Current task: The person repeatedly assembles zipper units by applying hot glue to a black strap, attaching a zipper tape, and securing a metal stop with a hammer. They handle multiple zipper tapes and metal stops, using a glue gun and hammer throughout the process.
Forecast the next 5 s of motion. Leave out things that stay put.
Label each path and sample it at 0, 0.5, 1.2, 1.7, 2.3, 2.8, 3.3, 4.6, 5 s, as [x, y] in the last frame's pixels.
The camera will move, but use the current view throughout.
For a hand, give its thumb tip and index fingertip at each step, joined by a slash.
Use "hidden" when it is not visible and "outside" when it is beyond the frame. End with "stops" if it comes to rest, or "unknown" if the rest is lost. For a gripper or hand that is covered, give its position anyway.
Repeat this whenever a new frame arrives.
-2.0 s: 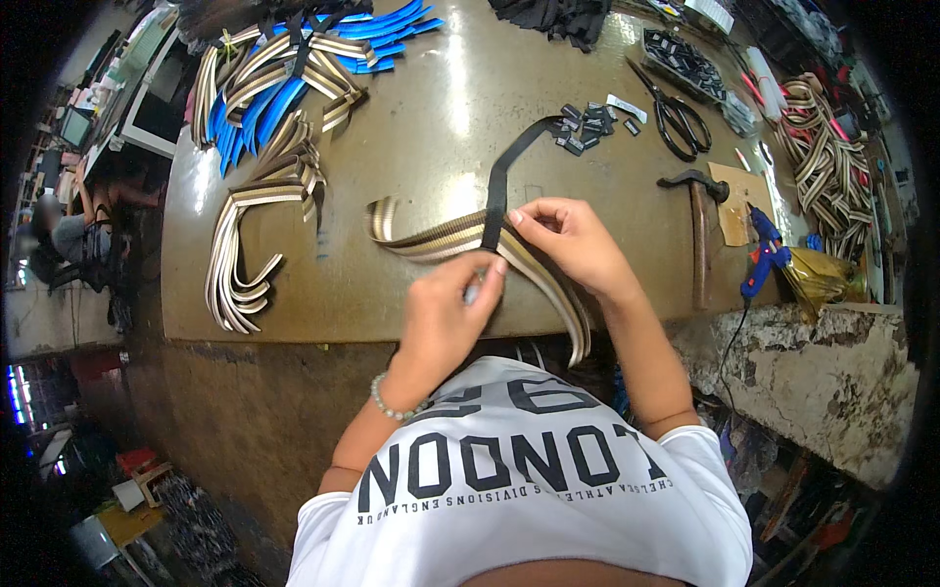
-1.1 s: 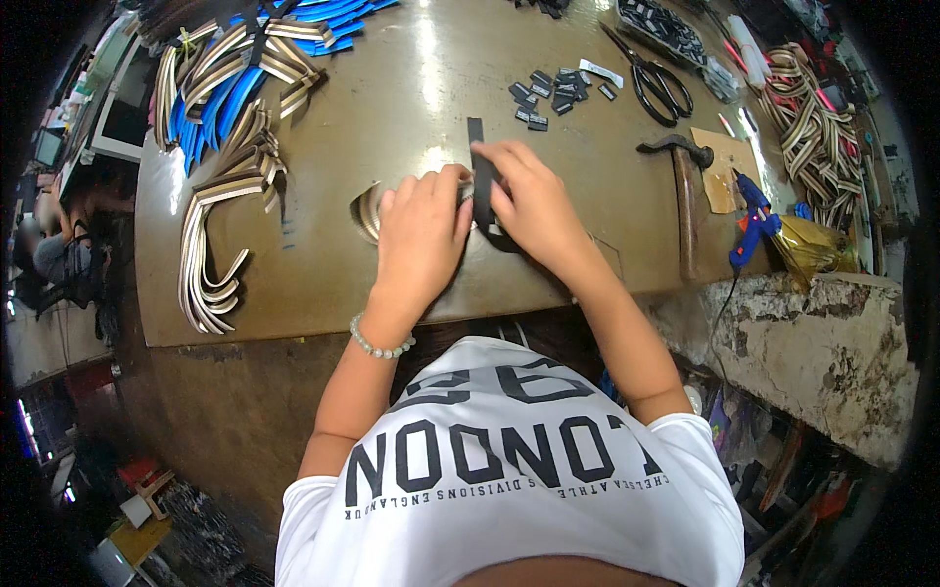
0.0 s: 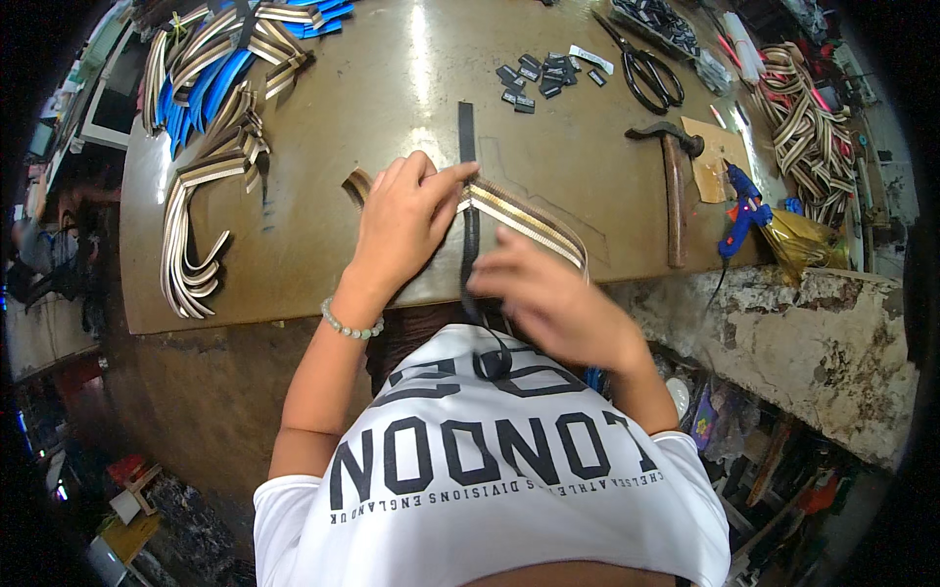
blue hot glue gun: [746, 205] [746, 205] [749, 203] [553, 146] [554, 233] [752, 191] [749, 199] stops
black and white printed label: hidden hidden hidden hidden hidden [427, 217] [481, 209] [486, 210] [486, 186]
left hand: [459, 194]/[472, 176] [370, 236]/[347, 233] [447, 197]/[447, 193] [443, 210]/[453, 190] [444, 208]/[455, 187] [363, 240]/[383, 142] [458, 222]/[456, 218] [468, 217]/[462, 221] [472, 187]/[453, 191]
right hand: [514, 305]/[477, 284] [515, 233]/[506, 204] [739, 211]/[756, 212] [536, 168]/[570, 137] [553, 248]/[575, 211] [724, 198]/[721, 210] [504, 219]/[505, 205] [497, 216]/[494, 214] [488, 188]/[505, 194]

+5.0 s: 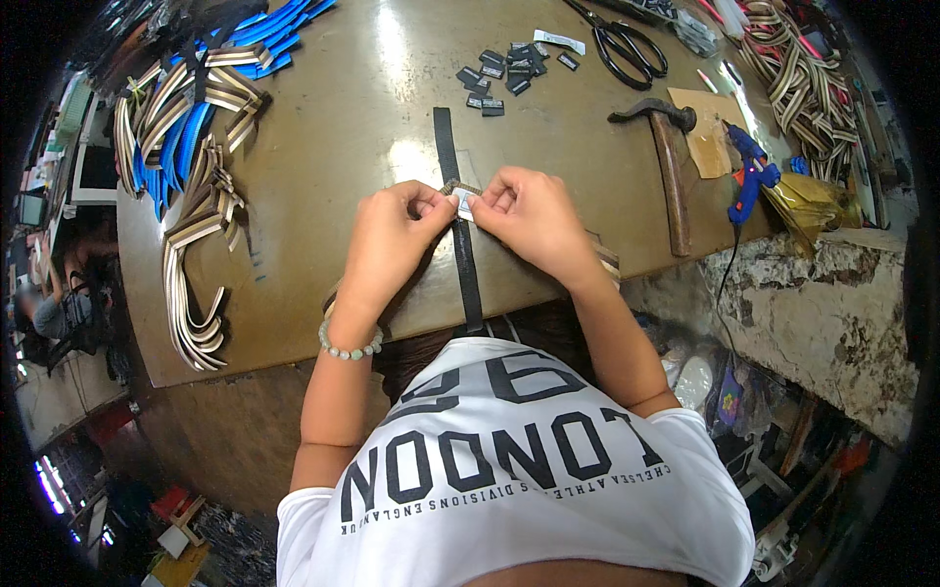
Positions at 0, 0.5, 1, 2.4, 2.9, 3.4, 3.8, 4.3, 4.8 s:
brown and cream striped V-shaped tape: [452, 195] [451, 198] [455, 194] [442, 218] [422, 216] [440, 215] [441, 212] [416, 196] [208, 82]
black strap: [463, 247] [463, 247] [468, 239] [435, 149] [435, 145] [434, 145] [438, 141] [427, 132] [217, 54]
claw hammer with wooden handle: [665, 153] [665, 153] [665, 153] [665, 153] [457, 239] [571, 161] [699, 156] [674, 152] [675, 152]
black and white printed label: [464, 204] [460, 202] [460, 195] [448, 219] [448, 219] [448, 219] [448, 219] [427, 209] hidden
left hand: [452, 204]/[435, 209] [436, 211]/[421, 204] [446, 215]/[434, 198] [430, 230]/[435, 191] [383, 218]/[380, 192] [454, 228]/[419, 201] [428, 219]/[416, 201] [375, 186]/[369, 171] [194, 110]/[183, 106]
right hand: [468, 203]/[488, 204] [467, 206]/[487, 209] [470, 206]/[484, 203] [606, 188]/[626, 156] [487, 251]/[519, 253] [581, 192]/[597, 201] [693, 170]/[703, 185] [672, 172]/[693, 190] [671, 174]/[691, 191]

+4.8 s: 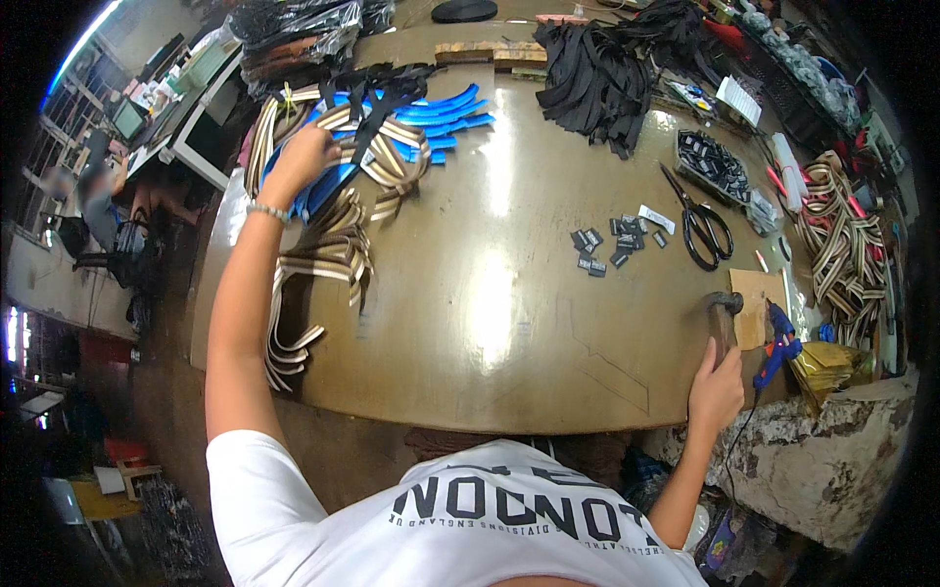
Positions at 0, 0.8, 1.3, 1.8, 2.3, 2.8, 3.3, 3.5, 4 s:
brown and cream striped V-shaped tape: [360, 136] [347, 115] stops
black strap: [376, 114] [352, 89] stops
black strap: hidden hidden [551, 109] [513, 189] [523, 194] [535, 194] [517, 184] [523, 177] [524, 136]
left hand: [338, 154]/[328, 144] [473, 92]/[478, 82] [554, 119]/[539, 119] [474, 236]/[475, 236] [484, 243]/[481, 246] [488, 263]/[483, 263] [457, 250]/[456, 248] [455, 243]/[454, 241] [419, 219]/[420, 220]
right hand: [714, 342]/[727, 358] [719, 342]/[739, 344] outside outside [588, 133]/[593, 115] [606, 53]/[615, 63] [614, 86]/[621, 70] [637, 147]/[617, 128] [646, 84]/[648, 85]

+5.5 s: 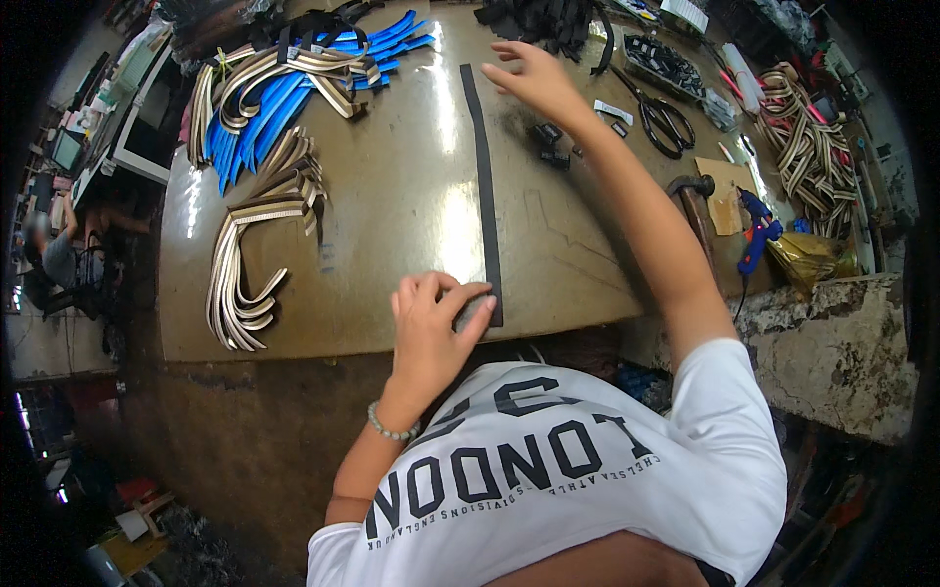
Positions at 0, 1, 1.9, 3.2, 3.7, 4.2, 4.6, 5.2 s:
blue hot glue gun: [759, 227] [598, 206] [536, 201] [743, 207] [743, 207] [743, 207] [743, 207] [559, 182]
brown and cream striped V-shaped tape: hidden hidden hidden [503, 180] [487, 217] stops
left hand: [485, 307]/[484, 285] [488, 317]/[490, 277] [491, 319]/[493, 273] [468, 202]/[462, 176] [464, 227]/[453, 218] [471, 240]/[479, 216] [463, 250]/[479, 217] [468, 246]/[472, 225]
right hand: [481, 70]/[492, 53] [600, 217]/[614, 179] [564, 208]/[558, 169] [509, 194]/[505, 157] [509, 221]/[508, 207] [510, 235]/[490, 209] [744, 215]/[758, 229] [560, 196]/[577, 165]

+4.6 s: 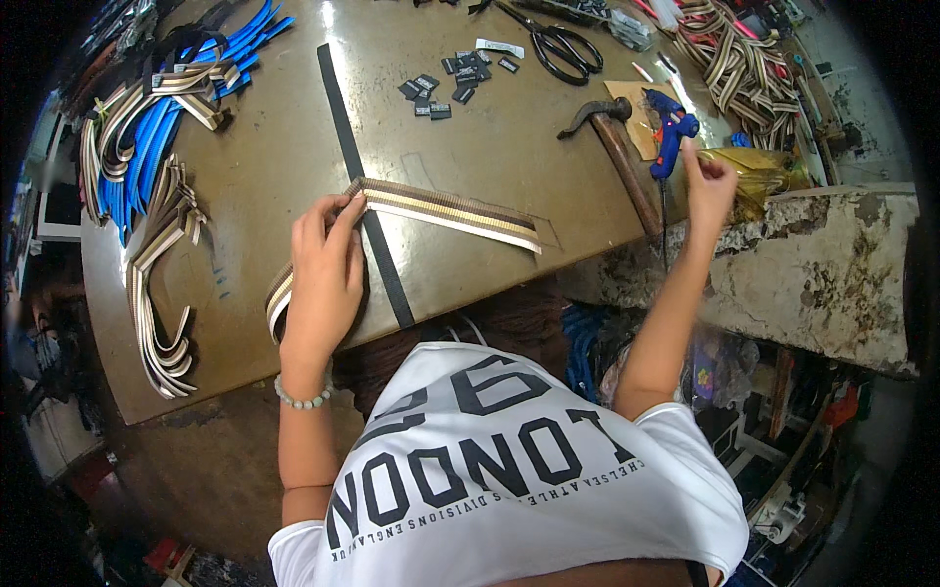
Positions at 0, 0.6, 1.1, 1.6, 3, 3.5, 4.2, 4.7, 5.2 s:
blue hot glue gun: [673, 129] [430, 138] [420, 154] [689, 109] [692, 149] stops
black strap: [357, 173] [357, 173] [357, 173] [357, 173] [357, 173] [357, 173] [370, 199] [370, 195] [363, 168]
brown and cream striped V-shaped tape: [364, 195] [369, 193] [369, 193] [367, 194] [380, 226] stops
small black folded tag: hidden hidden hidden hidden [402, 245] [393, 228] stops
left hand: [351, 238]/[359, 197] [355, 231]/[354, 207] [357, 231]/[355, 205] [354, 235]/[355, 209] [373, 267]/[370, 238] [369, 306]/[369, 272] [384, 278]/[373, 250] [383, 240]/[361, 223] [385, 241]/[367, 214]
right hand: [673, 136]/[692, 149] [434, 154]/[453, 114] [419, 177]/[439, 135] [674, 108]/[682, 113] [407, 237]/[383, 216] [395, 223]/[389, 196] [398, 232]/[403, 208] [393, 224]/[382, 200] [364, 177]/[376, 166]

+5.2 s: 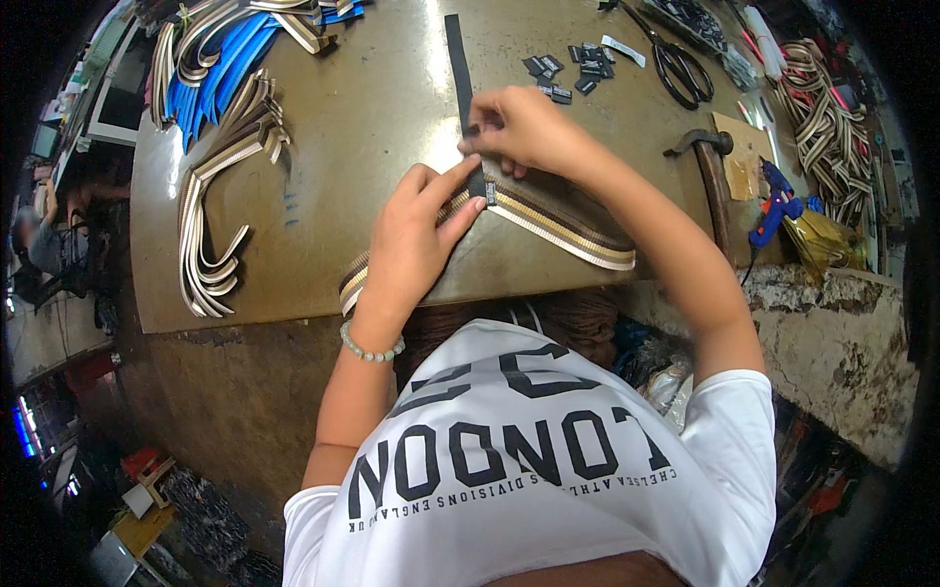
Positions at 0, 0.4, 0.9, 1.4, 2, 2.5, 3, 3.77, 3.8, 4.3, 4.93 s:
blue hot glue gun: [777, 201] [777, 201] [777, 201] [777, 201] [777, 201] [777, 201] [777, 201] [777, 201] [777, 201] [781, 185] [571, 147]
claw hammer with wooden handle: [711, 179] [711, 179] [710, 171] [565, 200] [708, 180] stops
black strap: [470, 129] [469, 120] [466, 118] [466, 118] [528, 125] [519, 157] [495, 201] [509, 239] [511, 248] [504, 230] [504, 230]
brown and cream striped V-shaped tape: [482, 191] [479, 199] [480, 198] [479, 197] [489, 182] [495, 211] [491, 213] [496, 205] [497, 205] [494, 196] [493, 180]
left hand: [479, 207]/[465, 176] [474, 207]/[474, 171] [434, 221]/[437, 198] [433, 222]/[430, 206] [481, 209]/[489, 203] [478, 209]/[469, 195] [471, 211]/[465, 198] [479, 219]/[489, 195] [480, 223]/[488, 196] [445, 252]/[441, 228] [462, 228]/[484, 191]
right hand: [470, 139]/[483, 131] [537, 233]/[502, 208] [707, 181]/[721, 176] [539, 224]/[549, 215] [650, 185]/[641, 175] [493, 204]/[499, 202] [502, 208]/[497, 151] [543, 301]/[530, 282] [559, 320]/[549, 296] [765, 174]/[778, 180] [559, 162]/[583, 138]

